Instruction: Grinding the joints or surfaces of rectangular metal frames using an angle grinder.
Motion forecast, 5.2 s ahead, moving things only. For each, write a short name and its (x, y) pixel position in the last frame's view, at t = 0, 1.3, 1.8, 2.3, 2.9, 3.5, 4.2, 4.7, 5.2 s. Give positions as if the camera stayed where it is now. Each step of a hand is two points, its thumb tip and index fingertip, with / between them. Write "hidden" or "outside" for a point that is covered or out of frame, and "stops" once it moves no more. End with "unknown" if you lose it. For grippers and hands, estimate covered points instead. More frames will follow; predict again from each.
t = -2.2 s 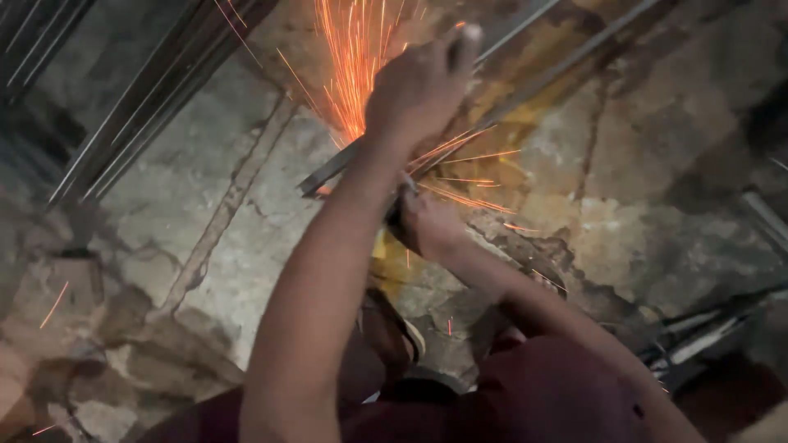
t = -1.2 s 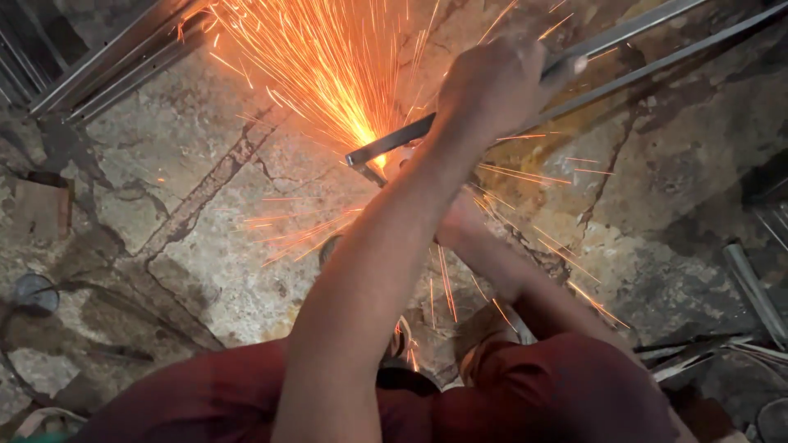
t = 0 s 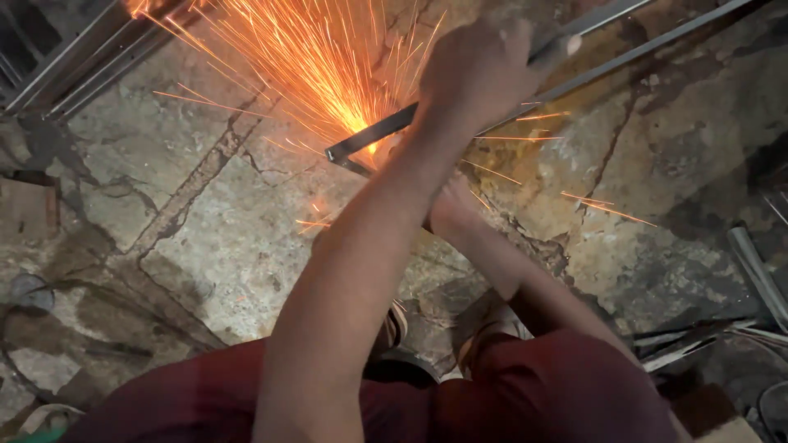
rectangular metal frame: (517, 89) (523, 99) (532, 96) (535, 94) (582, 104) (675, 79) (470, 39) (471, 33) outside
angle grinder with blue disc: (412, 185) (415, 193) (430, 208) (438, 203) (542, 268) (508, 297) (515, 290) (532, 300) (533, 307)
left hand: (571, 46)/(514, 50) (578, 64)/(513, 73) (577, 64)/(512, 78) (581, 63)/(517, 77) (593, 80)/(550, 76) (771, 28)/(727, 5) outside/(205, 37) outside unknown
right hand: (401, 192)/(396, 160) (397, 198)/(397, 168) (417, 212)/(416, 182) (421, 206)/(420, 184) (521, 277)/(550, 230) (491, 316)/(520, 276) (498, 309)/(526, 271) (518, 315)/(544, 280) (520, 319)/(547, 287)

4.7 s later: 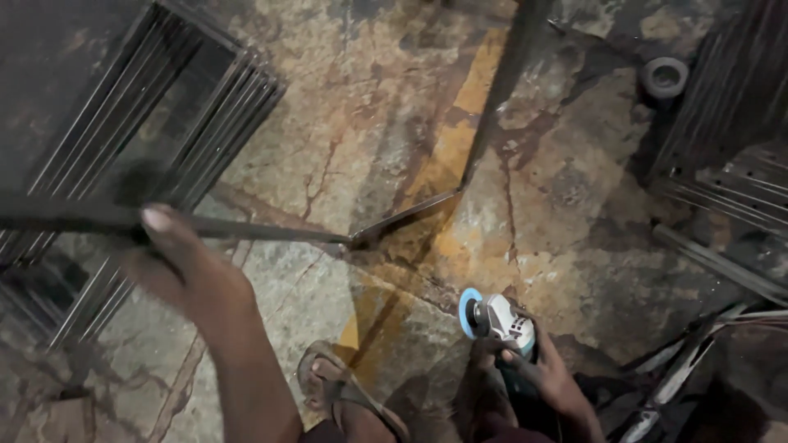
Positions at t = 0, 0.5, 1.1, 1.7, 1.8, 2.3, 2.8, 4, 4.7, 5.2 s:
rectangular metal frame: (326, 185) (343, 170) (354, 148) (313, 171) (331, 178) (344, 137) (310, 102) hidden (371, 136) (365, 123)
angle grinder with blue disc: (512, 335) (517, 340) (521, 337) (525, 341) (527, 336) (464, 282) (388, 204) (385, 204) (387, 197) (388, 198)
left hand: (149, 236)/(163, 223) (591, 29)/(562, 3) (418, 232)/(410, 230) (217, 248)/(263, 227) (246, 272)/(294, 236) (179, 126)/(247, 148) (189, 65)/(246, 88) unknown
right hand: (506, 353)/(515, 312) (509, 357)/(520, 316) (511, 350)/(523, 315) (514, 357)/(527, 319) (515, 355)/(527, 318) (450, 295)/(467, 250) (382, 224)/(391, 176) (381, 219)/(388, 183) (384, 213)/(389, 174) (382, 214)/(391, 174)

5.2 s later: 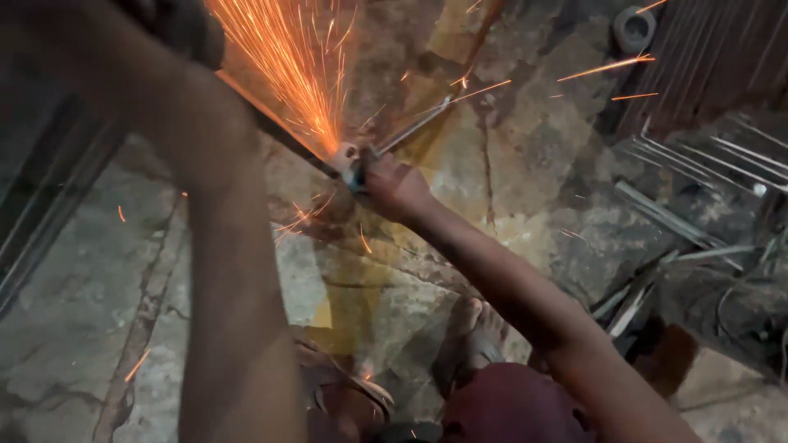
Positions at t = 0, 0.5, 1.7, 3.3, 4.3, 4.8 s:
rectangular metal frame: (351, 92) (335, 78) (383, 67) (332, 77) (335, 150) (311, 221)
angle grinder with blue disc: (359, 170) (358, 169) (367, 167) (364, 172) (486, 306) (480, 314)
left hand: outside outside/(134, 17) outside/(186, 23) outside (186, 179)/(238, 172) (43, 416)/(127, 328)
right hand: (353, 189)/(361, 140) (356, 190)/(361, 148) (366, 190)/(378, 142) (365, 186)/(372, 143) (477, 324)/(489, 270) (476, 332)/(485, 279)

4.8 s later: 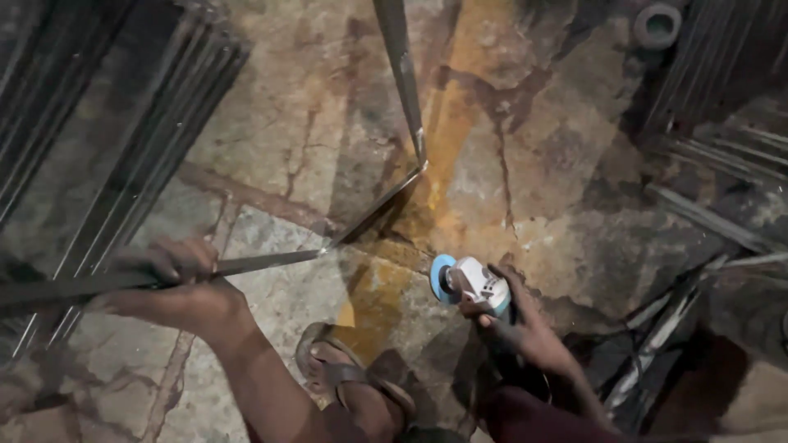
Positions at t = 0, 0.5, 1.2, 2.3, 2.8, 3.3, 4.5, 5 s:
rectangular metal frame: (308, 197) (282, 196) (315, 187) (332, 169) (307, 156) (321, 148) (316, 172) (410, 156)
angle grinder with blue disc: (488, 302) (494, 301) (512, 294) (507, 297) (508, 284) (523, 278) (524, 276) (521, 271)
left hand: (99, 316)/(164, 273) (127, 335)/(177, 277) (119, 325)/(157, 284) (138, 268)/(163, 253) (111, 303)/(173, 259) (440, 88)/(439, 86) (298, 141)/(304, 180) (421, 139)/(391, 141)
right hand: (482, 318)/(494, 267) (488, 315)/(497, 266) (505, 309)/(514, 261) (503, 314)/(509, 264) (505, 308)/(515, 261) (518, 298)/(523, 255) stops

